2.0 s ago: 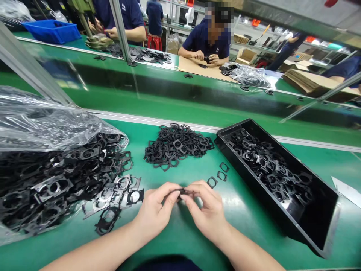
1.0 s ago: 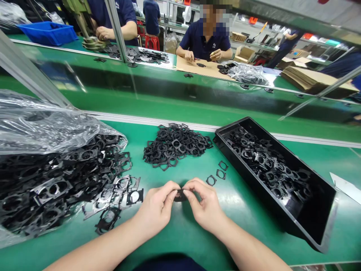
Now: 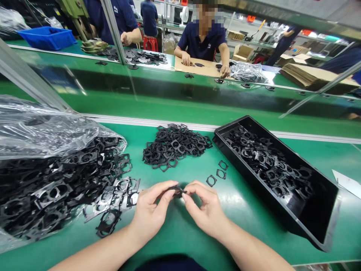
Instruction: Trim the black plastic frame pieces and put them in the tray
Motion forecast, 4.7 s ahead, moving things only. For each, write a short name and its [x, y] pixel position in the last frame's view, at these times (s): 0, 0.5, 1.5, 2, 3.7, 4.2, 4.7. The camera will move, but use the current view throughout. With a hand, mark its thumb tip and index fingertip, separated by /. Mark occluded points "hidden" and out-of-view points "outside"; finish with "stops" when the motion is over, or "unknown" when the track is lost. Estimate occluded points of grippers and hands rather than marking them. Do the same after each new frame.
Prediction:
left hand: [173, 193]/[178, 185] [172, 193]/[179, 187] [174, 192]/[178, 184] [177, 192]/[181, 187] [177, 192]/[175, 189] [179, 190]/[177, 191] [180, 191]/[176, 194]
right hand: [186, 196]/[184, 200] [186, 198]/[182, 200] [188, 192]/[186, 198] [185, 196]/[183, 192] stops

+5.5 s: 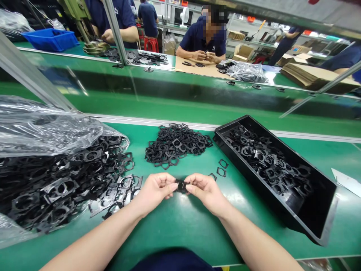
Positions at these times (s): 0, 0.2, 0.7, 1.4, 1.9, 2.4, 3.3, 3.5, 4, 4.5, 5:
left hand: [182, 186]/[177, 188] [182, 187]/[176, 189] [182, 186]/[176, 190] [181, 186]/[176, 189] [181, 187]/[179, 186] [182, 188]/[178, 189] [182, 186]/[178, 188] [182, 187]/[178, 188] [182, 184]/[178, 187] [182, 183]/[181, 187] [182, 187]/[181, 181]
right hand: [185, 187]/[184, 186] [185, 185]/[184, 186] [185, 187]/[184, 186] [187, 186]/[186, 184] [187, 189]/[186, 189] [185, 189]/[187, 189] [188, 186]/[189, 180] [188, 187]/[192, 182] [182, 187]/[184, 190] [185, 184]/[185, 189] [183, 187]/[184, 184]

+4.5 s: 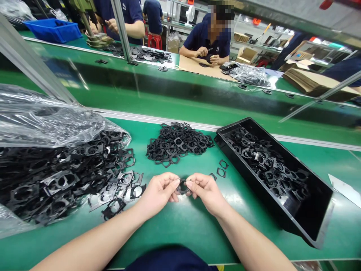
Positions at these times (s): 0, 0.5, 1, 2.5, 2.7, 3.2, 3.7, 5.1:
black plastic plate with round hole: [138, 191] [138, 191] [138, 191] [163, 198] [178, 189] [171, 185] [179, 187] [180, 189]
small black plastic ring frame: [212, 176] [212, 176] [212, 176] [194, 186] [194, 185] [190, 189] [182, 183] [181, 186]
left hand: [184, 181]/[182, 185] [183, 185]/[182, 180] [182, 186]/[182, 178] [165, 202]/[168, 197] [184, 195]/[180, 186] [172, 178]/[173, 177] [179, 182]/[180, 185] [178, 190]/[183, 182]
right hand: [186, 182]/[186, 187] [184, 186]/[184, 183] [241, 155]/[231, 151] [195, 190]/[192, 192] [196, 188]/[193, 190] [187, 187]/[191, 189] [188, 177]/[187, 182] [185, 189]/[185, 190]

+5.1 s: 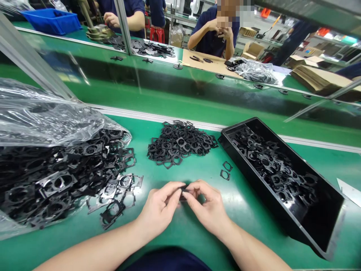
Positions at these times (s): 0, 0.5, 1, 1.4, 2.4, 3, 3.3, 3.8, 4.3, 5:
left hand: [181, 194]/[186, 186] [180, 193]/[186, 186] [178, 197]/[185, 187] [178, 197]/[185, 187] [183, 199]/[189, 192] [178, 189]/[180, 186] [180, 192]/[184, 185] [180, 194]/[186, 189] [178, 189]/[181, 184] [179, 196]/[184, 192]

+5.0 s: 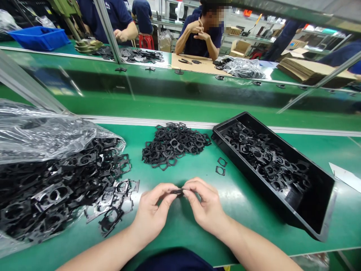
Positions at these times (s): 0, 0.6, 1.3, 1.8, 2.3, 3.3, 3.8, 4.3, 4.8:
left hand: [174, 195]/[179, 191] [174, 192]/[177, 189] [172, 194]/[176, 190] [175, 189]/[173, 188] [175, 189]/[174, 188] [179, 192]/[179, 197] [178, 191]/[180, 191] [178, 191]/[177, 191] [179, 188]/[175, 192]
right hand: [188, 192]/[182, 193] [186, 193]/[182, 196] [181, 192]/[182, 197] [181, 192]/[183, 194] [180, 192]/[181, 190] [179, 204]/[183, 203] [181, 195]/[184, 196] stops

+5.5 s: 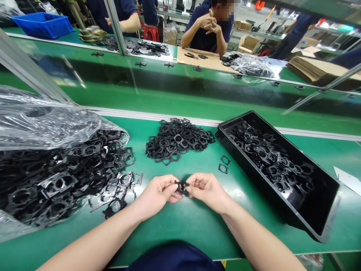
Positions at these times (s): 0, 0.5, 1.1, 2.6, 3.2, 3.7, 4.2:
right hand: [184, 189]/[187, 191] [185, 188]/[187, 187] [186, 188]/[187, 186] [188, 186]/[186, 184] [185, 185]/[186, 187] [185, 187]/[186, 188] [186, 189]/[187, 181]

